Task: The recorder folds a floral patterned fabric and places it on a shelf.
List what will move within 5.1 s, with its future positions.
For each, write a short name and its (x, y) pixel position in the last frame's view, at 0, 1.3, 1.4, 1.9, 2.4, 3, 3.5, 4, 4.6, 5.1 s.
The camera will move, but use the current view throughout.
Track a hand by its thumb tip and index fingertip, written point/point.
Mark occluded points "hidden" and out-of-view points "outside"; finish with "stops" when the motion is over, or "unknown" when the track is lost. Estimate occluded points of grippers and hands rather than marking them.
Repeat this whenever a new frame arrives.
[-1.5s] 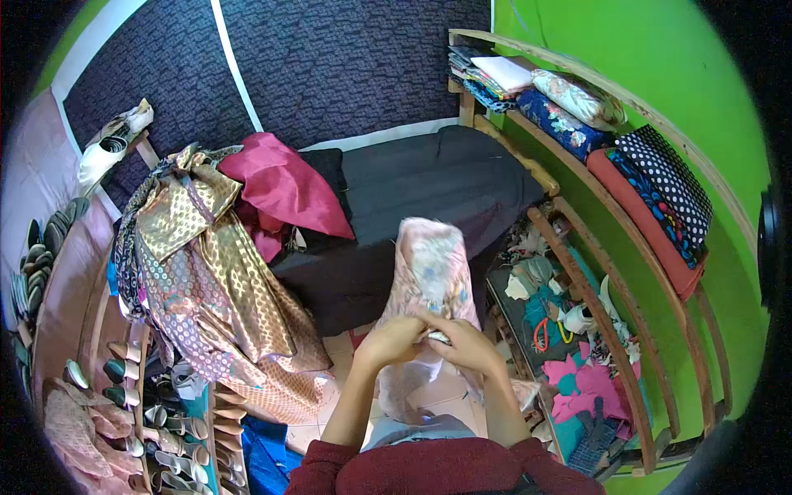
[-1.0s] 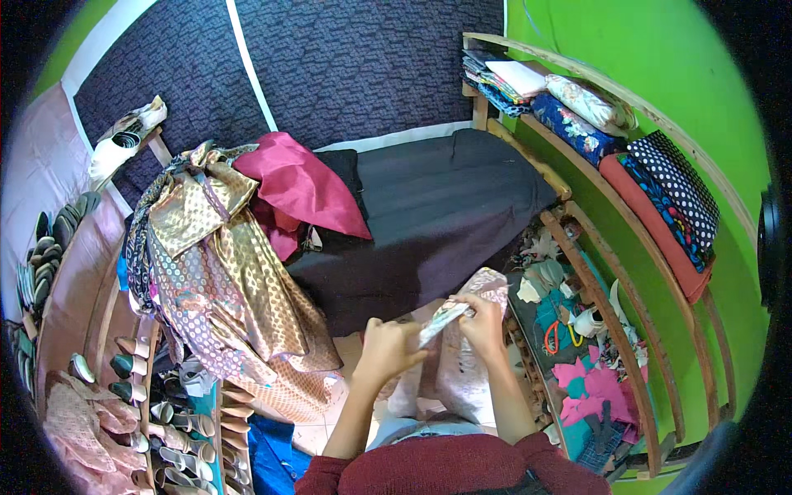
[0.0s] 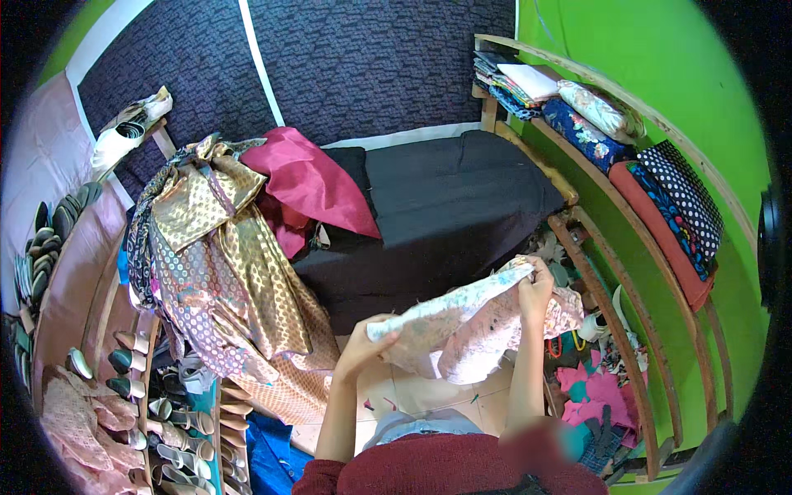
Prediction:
pink floral fabric: (468, 327) (420, 342) (420, 342) (404, 354) (398, 352) (381, 311) (356, 307) (372, 291) (416, 267) (432, 264)
left hand: (400, 332)/(400, 324) (417, 323)/(420, 314) (412, 324)/(416, 318) (392, 336)/(398, 329) (361, 325)/(381, 310) (317, 235)/(323, 226) (240, 189)/(247, 183) (216, 198)/(218, 197) (271, 219)/(277, 211) (263, 239)/(267, 229)
right hand: (522, 275)/(519, 258) (409, 348)/(405, 324) (404, 354)/(401, 326) (428, 340)/(422, 314) (408, 340)/(413, 327) (449, 321)/(451, 312) (456, 346)/(459, 331) (495, 271)/(498, 261) (577, 196)/(567, 186) (581, 209)/(581, 190)

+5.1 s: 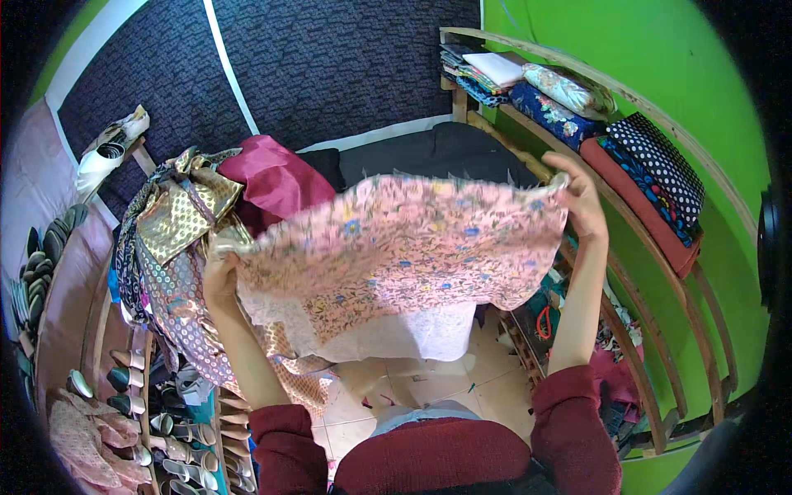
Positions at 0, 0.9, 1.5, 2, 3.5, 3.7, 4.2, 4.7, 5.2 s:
pink floral fabric: (398, 254) (387, 263) (399, 275) (404, 284) (386, 271) (390, 269) (424, 240) (420, 214) (401, 166)
left hand: (238, 245)/(242, 236) (245, 219)/(247, 219) (290, 226)/(292, 225) (380, 230)/(377, 223) (313, 212)/(308, 194) (308, 209)/(302, 189) (325, 197)/(328, 174) (358, 141)/(362, 127) (347, 95)/(351, 85)
right hand: (546, 185)/(545, 167) (506, 178)/(508, 175) (490, 190)/(496, 196) (395, 222)/(397, 219) (467, 238)/(460, 203) (445, 230)/(447, 225) (483, 173)/(483, 168) (470, 143)/(471, 149) (430, 93)/(429, 98)

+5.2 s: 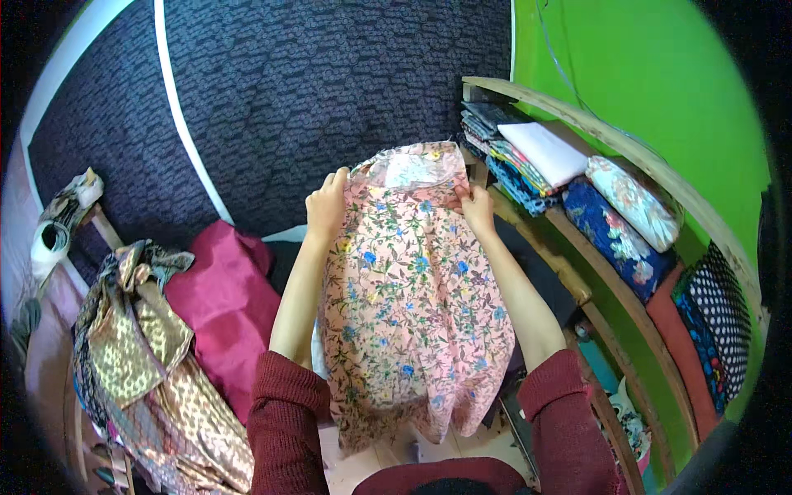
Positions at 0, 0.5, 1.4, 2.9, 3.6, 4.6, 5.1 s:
pink floral fabric: (411, 297) (402, 314) (406, 326) (384, 336) (387, 337) (395, 354) (396, 351)
left hand: (339, 185)/(345, 169) (358, 217)/(344, 199) (309, 359)/(303, 357) (251, 367)/(249, 368) (349, 426)/(316, 423) (362, 448)/(340, 424) (365, 439)/(344, 425)
right hand: (457, 184)/(455, 188) (428, 222)/(435, 210) (481, 322)/(486, 308) (493, 306)/(494, 306) (508, 314)/(508, 309) (512, 339)/(509, 328) (518, 341)/(513, 333)

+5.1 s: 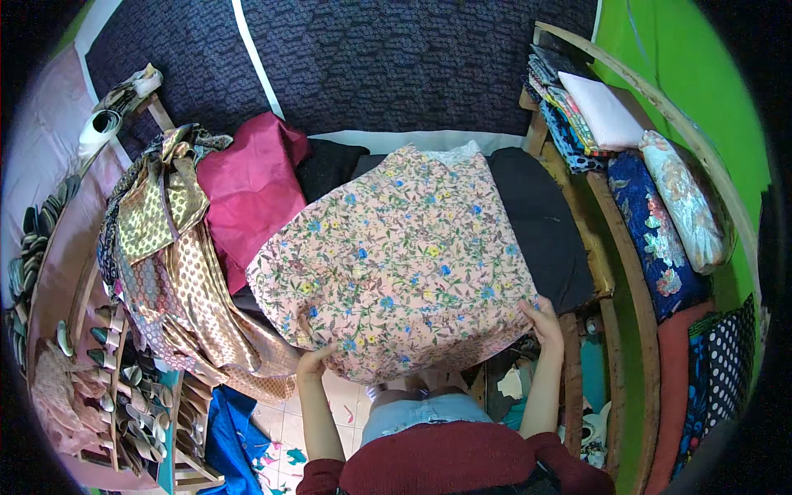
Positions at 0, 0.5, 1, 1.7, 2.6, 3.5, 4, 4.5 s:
pink floral fabric: (396, 266) (408, 282) (385, 376) outside (383, 386) (400, 368) (430, 252) (438, 224)
left hand: (338, 346)/(326, 326) (320, 324)/(314, 312) (267, 354)/(266, 339) (176, 386)/(168, 355) (251, 312)/(251, 291) (283, 292)/(272, 254) (350, 167)/(339, 163) (381, 145)/(373, 140)
right hand: (521, 301)/(520, 293) (542, 314)/(538, 306) (545, 404)/(544, 391) outside/(566, 492) (578, 375)/(578, 357) (581, 338)/(590, 312) (544, 201)/(551, 185) (516, 146)/(518, 129)

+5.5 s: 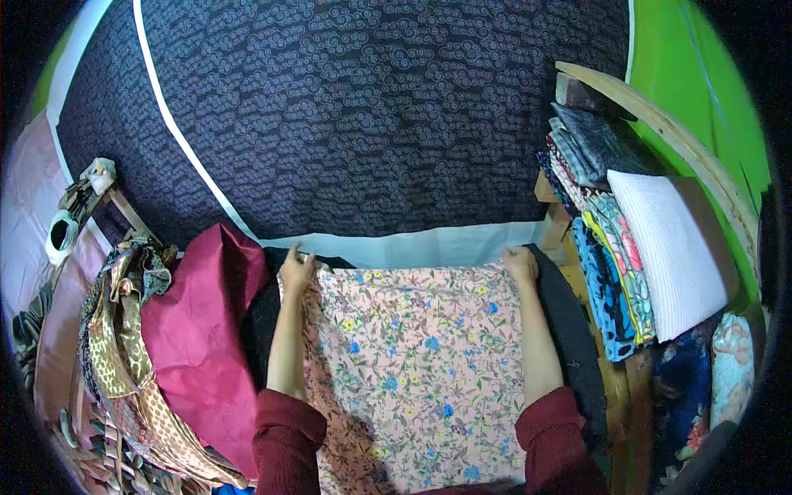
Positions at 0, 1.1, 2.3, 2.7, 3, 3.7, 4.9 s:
pink floral fabric: (415, 371) (409, 391) (380, 446) (375, 463) (395, 451) (398, 407) (389, 438)
left hand: (297, 254)/(285, 245) (334, 475)/(323, 456) (333, 494)/(324, 490) outside/(337, 494) (327, 424)/(336, 411) (345, 422)/(329, 375) outside
right hand: (499, 245)/(506, 252) (521, 375)/(525, 347) (436, 452)/(437, 441) (463, 446)/(462, 436) (470, 435)/(467, 422) (516, 388)/(514, 395) outside

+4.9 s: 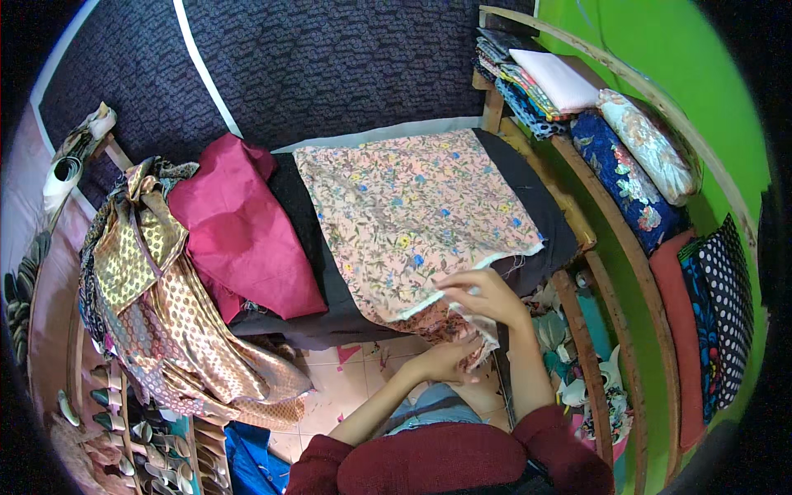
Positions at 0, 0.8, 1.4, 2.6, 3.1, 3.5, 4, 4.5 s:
left hand: (472, 375)/(475, 347) (381, 318)/(379, 323) (371, 321)/(368, 331) (401, 264)/(403, 256) (350, 297)/(360, 284) (373, 319)/(371, 291) (374, 320)/(373, 295) (357, 320)/(366, 302)
right hand: (450, 303)/(443, 296) (466, 298)/(467, 283) (513, 282)/(516, 279) (504, 285)/(505, 285) (499, 293)/(502, 291) (495, 278)/(501, 274) (533, 268)/(538, 272) (546, 240)/(549, 242)

